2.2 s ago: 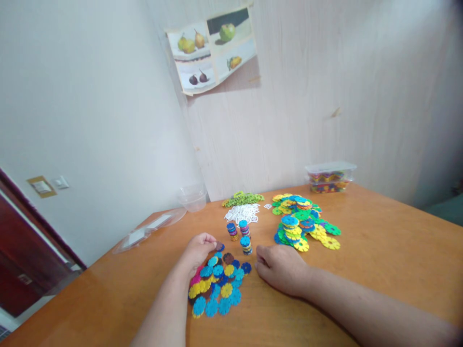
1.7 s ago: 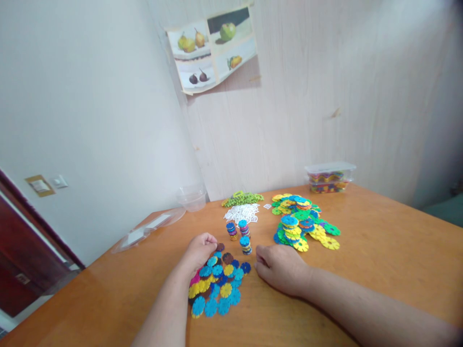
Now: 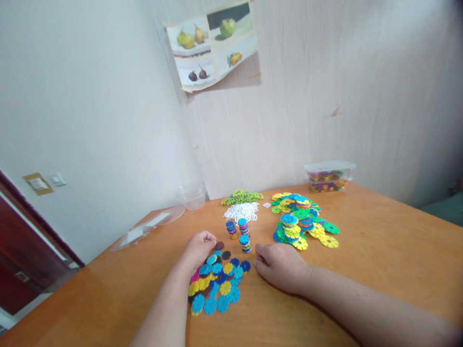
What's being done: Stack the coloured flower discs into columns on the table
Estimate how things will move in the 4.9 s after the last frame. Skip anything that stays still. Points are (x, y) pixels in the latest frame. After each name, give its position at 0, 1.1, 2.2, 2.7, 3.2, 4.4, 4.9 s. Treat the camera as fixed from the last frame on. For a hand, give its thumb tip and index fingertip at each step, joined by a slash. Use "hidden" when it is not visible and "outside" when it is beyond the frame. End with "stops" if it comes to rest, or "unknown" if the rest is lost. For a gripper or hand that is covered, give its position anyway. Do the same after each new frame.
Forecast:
dark brown flower disc: (226, 254) (216, 239) (219, 245) (220, 245) (219, 245) hidden hidden
light blue flower disc: (211, 259) (211, 259) (211, 259) (211, 259) (213, 260) (219, 243) (219, 244)
left hand: (218, 244)/(216, 244) (215, 239)/(213, 238) (217, 252)/(218, 244) (219, 253)/(219, 245) (215, 260)/(213, 254) (218, 242)/(214, 241) (218, 243)/(216, 243)

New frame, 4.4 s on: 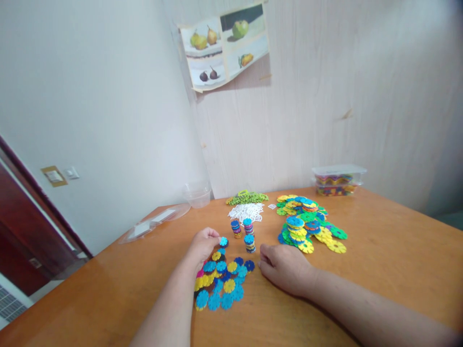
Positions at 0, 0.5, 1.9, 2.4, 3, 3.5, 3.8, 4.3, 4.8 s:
yellow flower disc: (216, 256) (216, 256) (216, 255) (216, 240) (224, 241) stops
left hand: (222, 240)/(219, 239) (223, 241)/(221, 241) (217, 261)/(216, 254) (215, 242)/(213, 240) (222, 241)/(217, 241) (233, 243)/(222, 241) (231, 242)/(224, 239) (223, 249)/(215, 251) (222, 259)/(217, 254)

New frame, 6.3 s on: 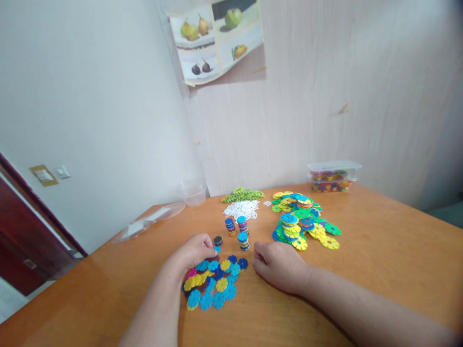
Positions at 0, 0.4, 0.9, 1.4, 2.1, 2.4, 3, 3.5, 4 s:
light blue flower disc: (216, 250) (216, 250) (212, 247) (218, 235) stops
left hand: (216, 255)/(212, 251) (219, 251)/(211, 251) (212, 249)/(208, 246) (219, 233)/(217, 234) (226, 234)/(217, 238) (225, 236)/(218, 240) (224, 239)/(219, 239) (223, 239)/(219, 239) (212, 230)/(212, 236)

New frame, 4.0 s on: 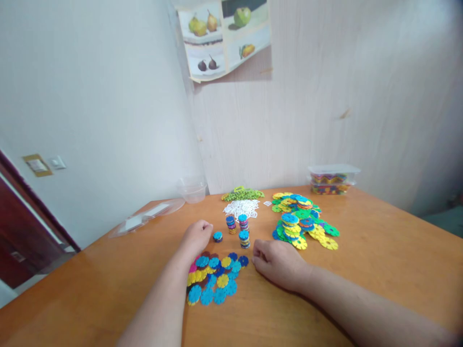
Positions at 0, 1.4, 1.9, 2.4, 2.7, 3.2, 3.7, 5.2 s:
dark blue flower disc: (243, 260) hidden hidden (245, 260) (247, 259) (245, 233) (246, 235) hidden
left hand: (213, 227)/(212, 233) (215, 244)/(216, 248) (212, 244)/(214, 247) (213, 241)/(213, 245) stops
right hand: (259, 258)/(259, 260) (217, 251)/(217, 247) (225, 247)/(222, 243) (250, 267)/(244, 260) (251, 265)/(249, 260) (249, 238)/(249, 232) (248, 240)/(252, 236) (229, 259)/(232, 253)

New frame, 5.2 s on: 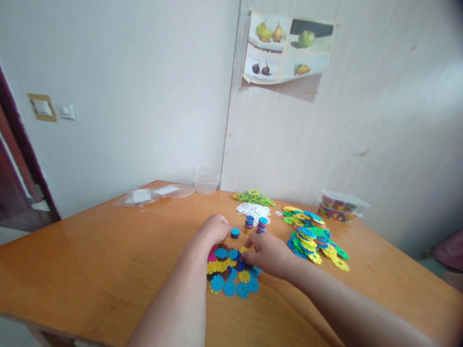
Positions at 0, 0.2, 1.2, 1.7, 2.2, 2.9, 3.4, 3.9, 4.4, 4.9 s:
yellow flower disc: (244, 252) (241, 237) (234, 230) stops
left hand: (226, 233)/(226, 236) (227, 233)/(226, 237) (229, 235)/(229, 237) (246, 220)/(250, 217) (265, 222)/(266, 232) (268, 224)/(267, 233) (264, 242)/(264, 240) (266, 242)/(265, 241) (237, 229)/(236, 229) (230, 232)/(228, 232)
right hand: (248, 255)/(248, 250) (243, 240)/(245, 238) (274, 235)/(272, 235) (276, 255)/(274, 257) (275, 255)/(269, 254) (275, 250)/(270, 252) (275, 246)/(268, 236) (275, 245)/(268, 238) (279, 237)/(275, 238) (277, 238)/(272, 236)

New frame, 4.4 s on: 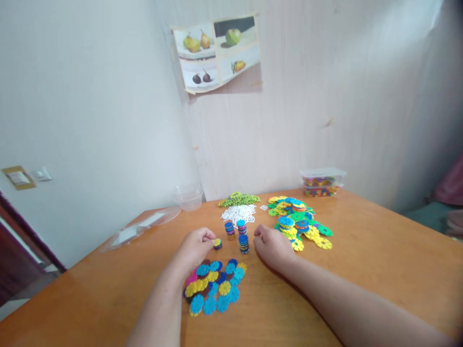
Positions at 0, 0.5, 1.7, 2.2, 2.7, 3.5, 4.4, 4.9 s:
light blue flower disc: (203, 269) (203, 269) (204, 269) (213, 240) (217, 241) (218, 242) (218, 242) hidden
light blue flower disc: hidden hidden hidden (203, 271) (203, 271) (203, 271) (209, 251) (216, 240)
left hand: (214, 243)/(215, 242) (209, 248)/(208, 248) (204, 274)/(200, 270) (217, 245)/(213, 242) (219, 246)/(217, 242) (210, 258)/(210, 254) (210, 250)/(204, 248) (216, 238)/(210, 237)
right hand: (260, 237)/(258, 238) (258, 238)/(255, 237) (253, 239)/(250, 241) stops

